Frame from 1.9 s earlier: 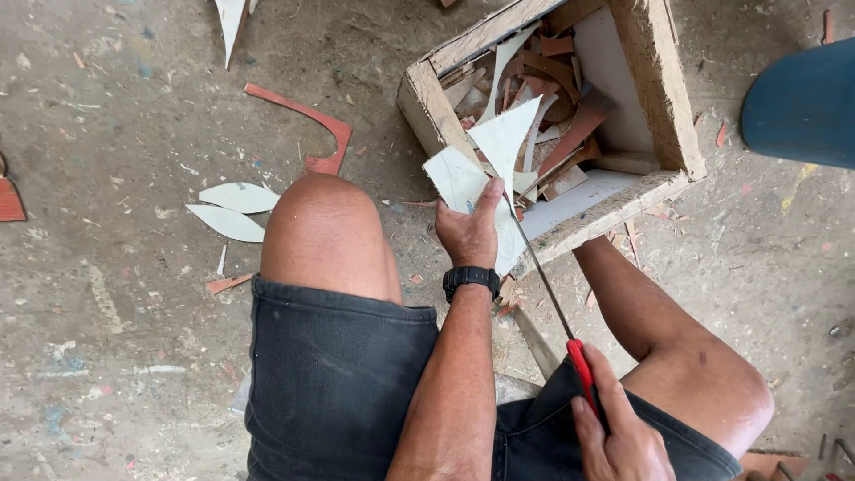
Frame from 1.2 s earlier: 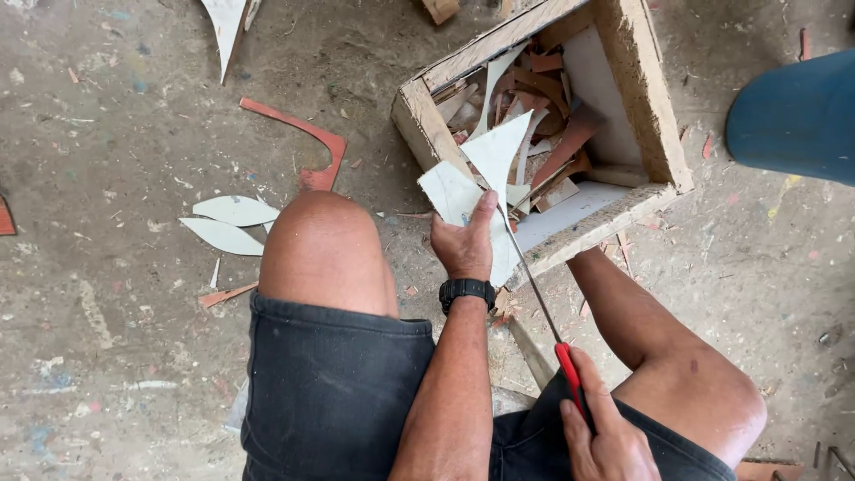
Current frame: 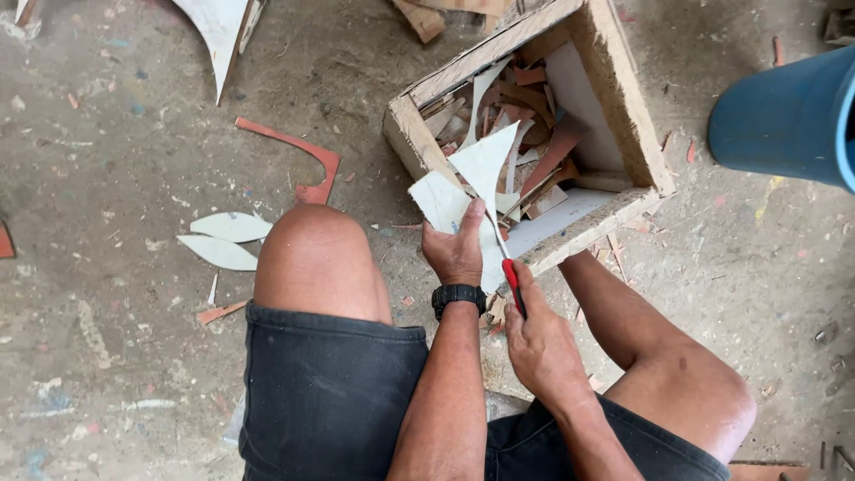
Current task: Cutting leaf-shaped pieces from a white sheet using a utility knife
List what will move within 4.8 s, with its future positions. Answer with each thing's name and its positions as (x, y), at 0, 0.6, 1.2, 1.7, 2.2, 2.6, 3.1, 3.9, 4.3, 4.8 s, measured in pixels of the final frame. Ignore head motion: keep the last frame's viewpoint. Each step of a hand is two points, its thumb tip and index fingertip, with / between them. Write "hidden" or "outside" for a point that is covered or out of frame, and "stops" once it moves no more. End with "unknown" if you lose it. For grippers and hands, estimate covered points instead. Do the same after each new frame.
red-handled narrow saw knife: (508, 265) (511, 279) (505, 263) (558, 373) (508, 268) (507, 263) (540, 339) (545, 349) (525, 293) (547, 351)
left hand: (478, 200)/(453, 201) (477, 200)/(451, 202) (478, 199)/(452, 203) (485, 200)/(460, 200) (486, 203)/(447, 206) (492, 214)/(448, 218) (484, 212)/(432, 224) (478, 211)/(445, 216) (481, 205)/(431, 223) (478, 207)/(438, 217)
right hand: (511, 308)/(516, 258) (515, 321)/(518, 273) (506, 305)/(513, 259) (565, 428)/(572, 374) (506, 304)/(520, 261) (509, 299)/(516, 258) (543, 378)/(548, 328) (554, 399)/(556, 338) (521, 328)/(528, 286) (555, 396)/(558, 342)

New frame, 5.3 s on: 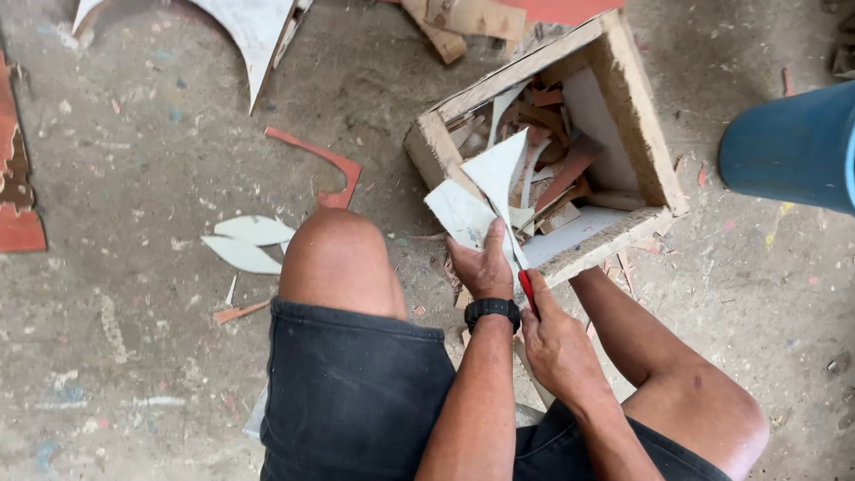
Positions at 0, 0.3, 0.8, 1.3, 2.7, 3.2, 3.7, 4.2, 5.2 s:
red-handled narrow saw knife: (524, 275) (520, 271) (525, 288) (563, 361) (568, 373) (526, 274) (521, 276) (525, 279) (520, 275)
left hand: (497, 220)/(467, 222) (495, 218)/(464, 224) (498, 224)/(466, 225) (494, 219)/(465, 221) (492, 220)/(462, 220) (493, 219)/(467, 219) (491, 220)/(457, 224) (475, 276)/(464, 204) (472, 257)/(493, 220)
right hand: (527, 310)/(531, 266) (524, 305)/(527, 262) (528, 323)/(530, 278) (568, 400)/(572, 351) (576, 417)/(580, 362) (529, 311)/(533, 267) (521, 313)/(526, 270) (526, 315)/(528, 270) (515, 312)/(525, 267)

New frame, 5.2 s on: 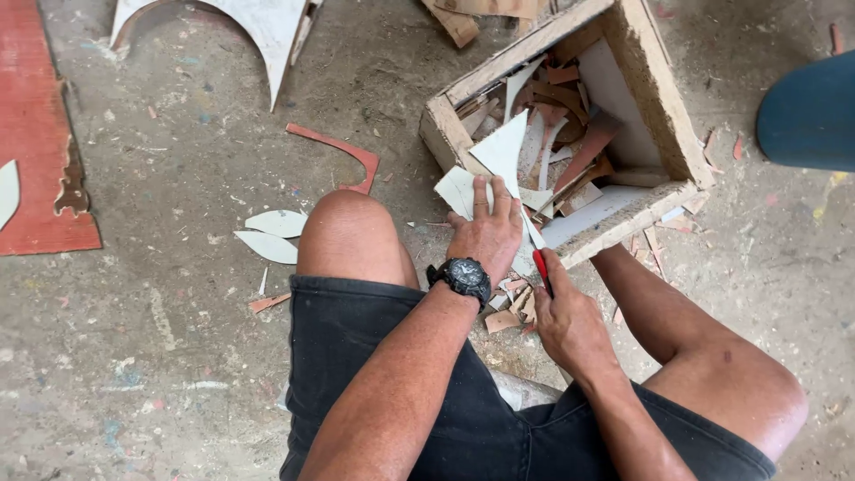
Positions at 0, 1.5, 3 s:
red-handled narrow saw knife: (538, 255) (584, 340) (543, 265)
left hand: (492, 241)/(512, 203) (497, 228)/(520, 197) (501, 220)/(511, 198)
right hand: (534, 293)/(544, 247) (589, 386)/(596, 331) (543, 302)/(547, 253)

